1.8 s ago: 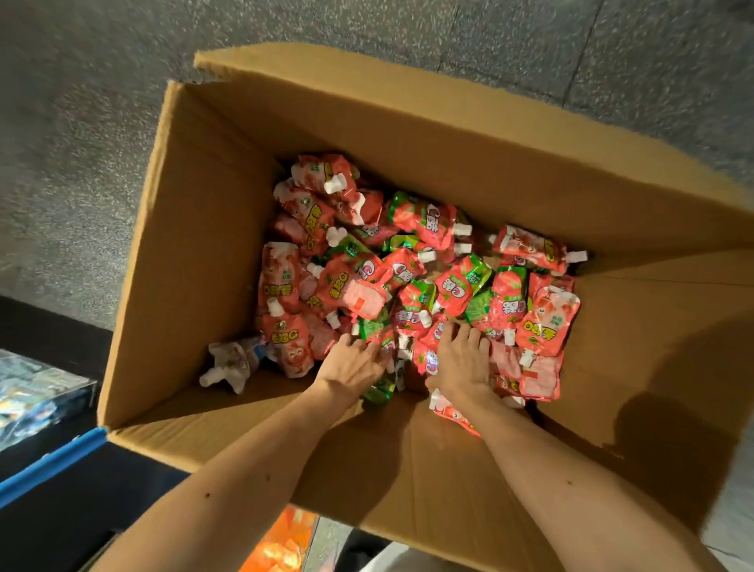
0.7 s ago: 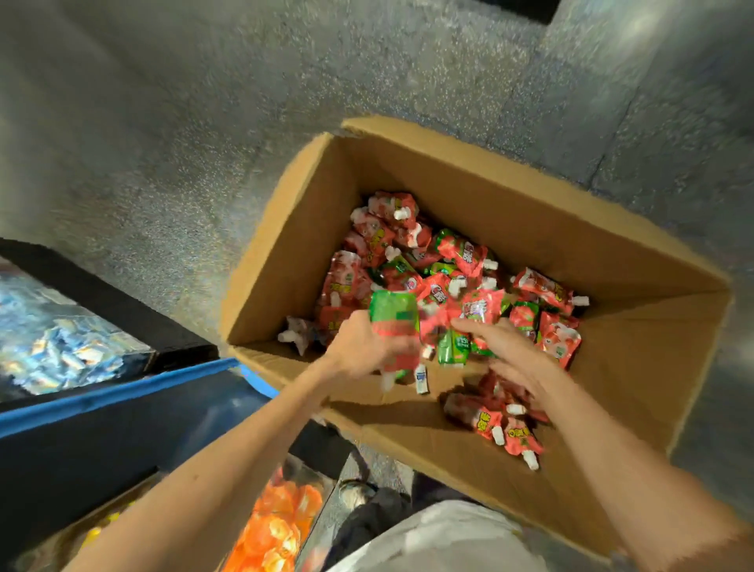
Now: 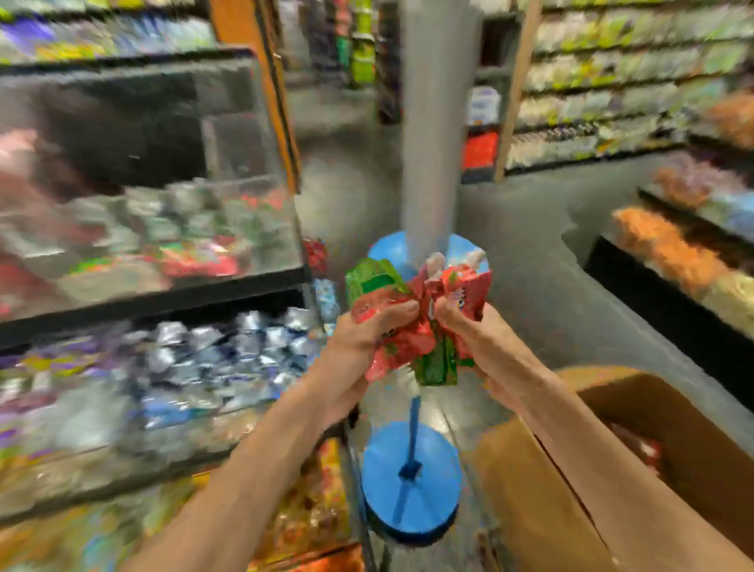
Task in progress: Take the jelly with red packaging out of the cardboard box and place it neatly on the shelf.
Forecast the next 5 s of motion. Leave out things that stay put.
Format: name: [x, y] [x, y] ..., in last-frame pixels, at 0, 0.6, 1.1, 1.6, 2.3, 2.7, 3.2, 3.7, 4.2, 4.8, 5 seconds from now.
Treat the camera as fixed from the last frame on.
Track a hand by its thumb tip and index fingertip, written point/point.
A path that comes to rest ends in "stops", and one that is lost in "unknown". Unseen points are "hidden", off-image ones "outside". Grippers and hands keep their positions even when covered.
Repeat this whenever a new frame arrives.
red and green jelly pouch: [386, 313] outside outside outside [97, 248] [112, 252] [89, 246] stops
red and green jelly pouch: [436, 342] [69, 376] [30, 206] [83, 91] [93, 80] [90, 86] [53, 69] [153, 171] [186, 225] [174, 228] [174, 228]
red and green jelly pouch: [445, 301] [73, 304] [31, 146] [88, 47] [100, 42] [110, 67] [86, 65] [113, 41] [133, 57] [114, 73] [92, 65]
red and green jelly pouch: [468, 301] [111, 310] [91, 155] [152, 66] [162, 46] [161, 53] [128, 29] outside [176, 5] [148, 22] [133, 16]
left hand: [422, 314]/[420, 312] outside/[51, 335] outside/[3, 144] outside [68, 240]/[84, 229] [89, 249]/[92, 234] [81, 70]/[101, 82] [144, 188]/[146, 172] [182, 231]/[179, 221] [134, 160]/[141, 149] [77, 93]/[88, 47]
right hand: [418, 308]/[415, 303] outside/[76, 314] [27, 192]/[13, 191] [72, 61]/[88, 78] [107, 53]/[108, 57] [90, 59]/[103, 64] [57, 51]/[69, 46] [82, 10]/[128, 14] [102, 32]/[146, 25] [85, 56]/[121, 55] [62, 41]/[108, 56]

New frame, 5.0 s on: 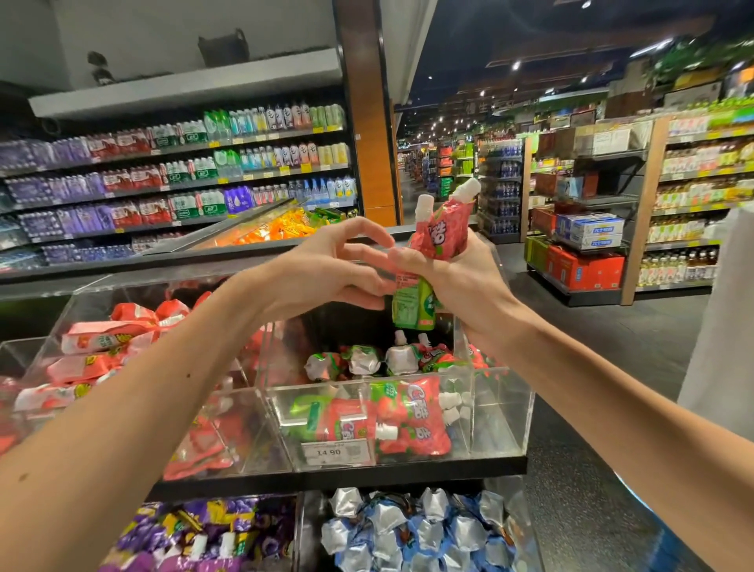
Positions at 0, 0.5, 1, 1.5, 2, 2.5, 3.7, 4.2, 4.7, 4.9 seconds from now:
red and green jelly pouch: [416, 274] [389, 309] [437, 329] [446, 348] [440, 352] hidden hidden hidden hidden hidden
red and green jelly pouch: [449, 230] [429, 239] [451, 258] [445, 267] [388, 310] [338, 323] hidden hidden hidden hidden
left hand: [387, 292]/[399, 252] [391, 334]/[398, 292] [449, 339]/[441, 324] [461, 321]/[448, 343] [365, 301]/[340, 277] [316, 317]/[331, 305] outside outside outside outside
right hand: [391, 253]/[409, 257] [399, 261]/[422, 255] [456, 276]/[469, 239] [439, 287]/[463, 266] [356, 286]/[386, 304] [329, 308]/[337, 320] outside unknown

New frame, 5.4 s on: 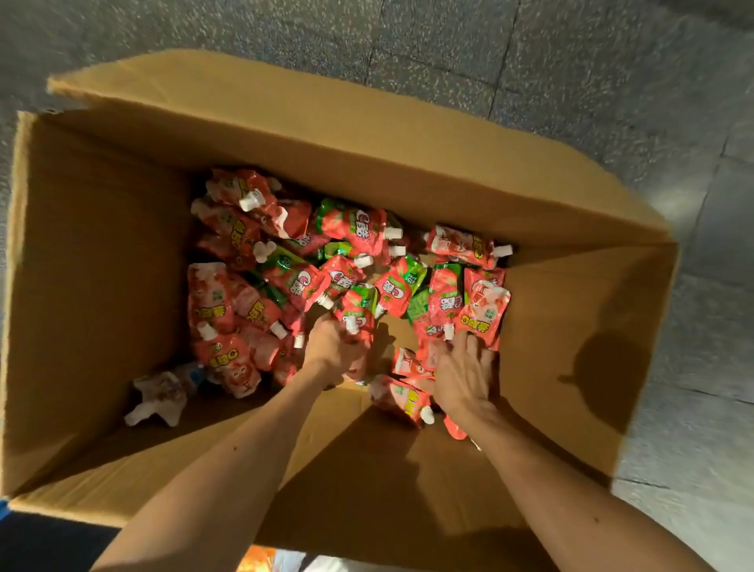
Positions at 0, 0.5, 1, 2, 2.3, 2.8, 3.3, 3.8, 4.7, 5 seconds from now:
red jelly pouch: hidden [372, 338] [334, 378] outside hidden hidden hidden hidden hidden hidden
red jelly pouch: hidden hidden [396, 372] [388, 410] hidden hidden hidden hidden hidden hidden
red and green jelly pouch: [357, 311] [374, 312] [321, 325] [115, 553] hidden hidden hidden hidden hidden hidden
left hand: [364, 347]/[349, 352] [389, 335]/[374, 345] [350, 357]/[320, 371] outside unknown
right hand: [411, 378]/[438, 342] [413, 389]/[435, 342] [394, 408]/[396, 356] [363, 464]/[402, 399] unknown

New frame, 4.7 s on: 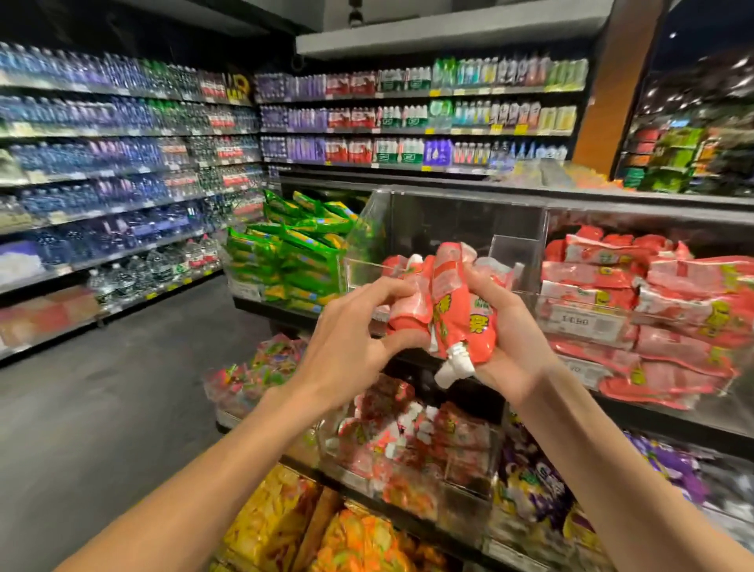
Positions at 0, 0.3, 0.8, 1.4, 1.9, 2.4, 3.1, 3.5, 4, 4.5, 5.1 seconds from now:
red jelly pouch: [410, 304] [390, 238] [429, 261] [431, 271] stops
red jelly pouch: [449, 297] [472, 264] [469, 240] [475, 247] [467, 230] [448, 233] [455, 287] [457, 284] stops
red jelly pouch: [478, 321] [487, 273] [470, 245] [478, 245] [474, 232] [523, 246] [510, 249] [476, 247] [428, 219] [395, 287] [378, 293]
red and green jelly pouch: [498, 288] [444, 259] [450, 243] [455, 245] [444, 237] [508, 240] [492, 245] [453, 249] [455, 233] [478, 233] [433, 249]
left hand: [432, 338]/[416, 294] [402, 257]/[400, 237] [433, 273]/[441, 262] [441, 262]/[452, 244] [457, 213]/[465, 206] [457, 238]/[447, 221] [453, 284]/[467, 291] [470, 215]/[521, 185] [418, 221]/[447, 201] [377, 282]/[388, 276] [407, 270]/[437, 215]
right hand: [456, 266]/[416, 273] [472, 229]/[452, 240] [467, 218]/[461, 228] [464, 222]/[459, 236] [462, 200]/[453, 213] [509, 208]/[516, 215] [487, 220]/[502, 215] [452, 236]/[452, 236] [455, 202]/[445, 222] [479, 242]/[476, 220] [442, 249]/[435, 236]

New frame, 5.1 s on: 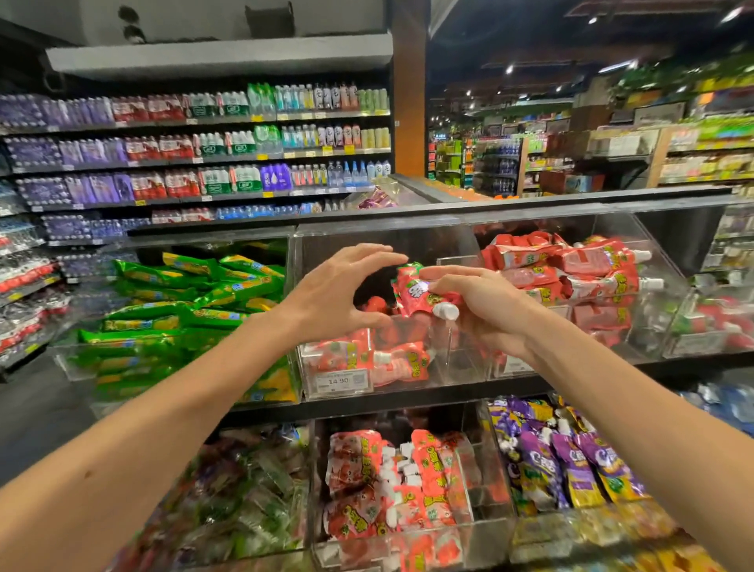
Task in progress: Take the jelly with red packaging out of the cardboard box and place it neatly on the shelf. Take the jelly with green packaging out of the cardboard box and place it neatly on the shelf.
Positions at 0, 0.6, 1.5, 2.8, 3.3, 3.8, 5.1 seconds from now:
red and green jelly pouch: [416, 291] [648, 323] outside [684, 265] hidden hidden hidden
left hand: [391, 321]/[405, 255] [650, 342]/[654, 330] outside [686, 260]/[674, 257] outside outside outside
right hand: [428, 290]/[412, 277] [665, 341]/[666, 355] outside [686, 258]/[687, 264] outside outside outside

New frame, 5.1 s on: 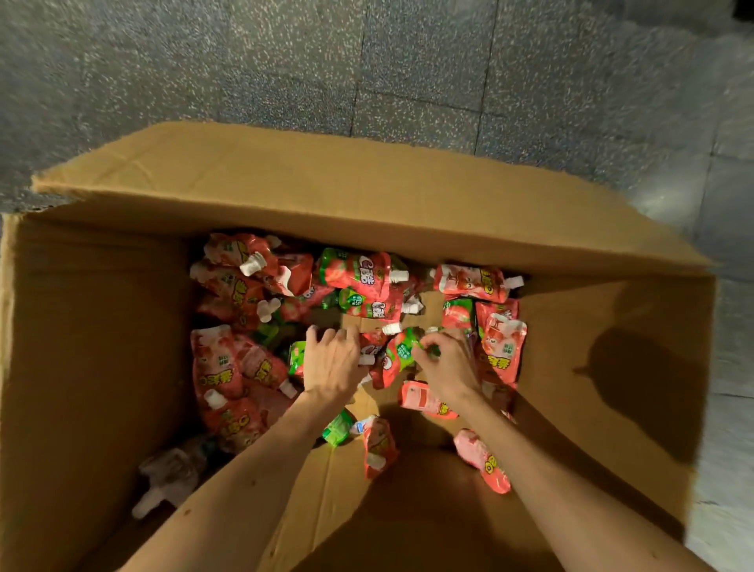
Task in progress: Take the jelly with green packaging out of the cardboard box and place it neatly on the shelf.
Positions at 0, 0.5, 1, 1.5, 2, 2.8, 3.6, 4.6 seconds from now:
bunch of red and green jelly pouches: [324, 357] [331, 360] [303, 383] [300, 378] [269, 424] hidden hidden hidden
red and green jelly pouch: [398, 355] [376, 376] [346, 392] [344, 390] [370, 402] hidden hidden hidden
left hand: [369, 360]/[351, 330] [349, 369]/[325, 347] [326, 391]/[299, 363] [323, 385]/[295, 362] [298, 418]/[287, 405] unknown
right hand: [415, 350]/[417, 351] [394, 385]/[399, 385] [380, 397]/[392, 393] [367, 391]/[377, 386] [395, 376]/[413, 374] unknown

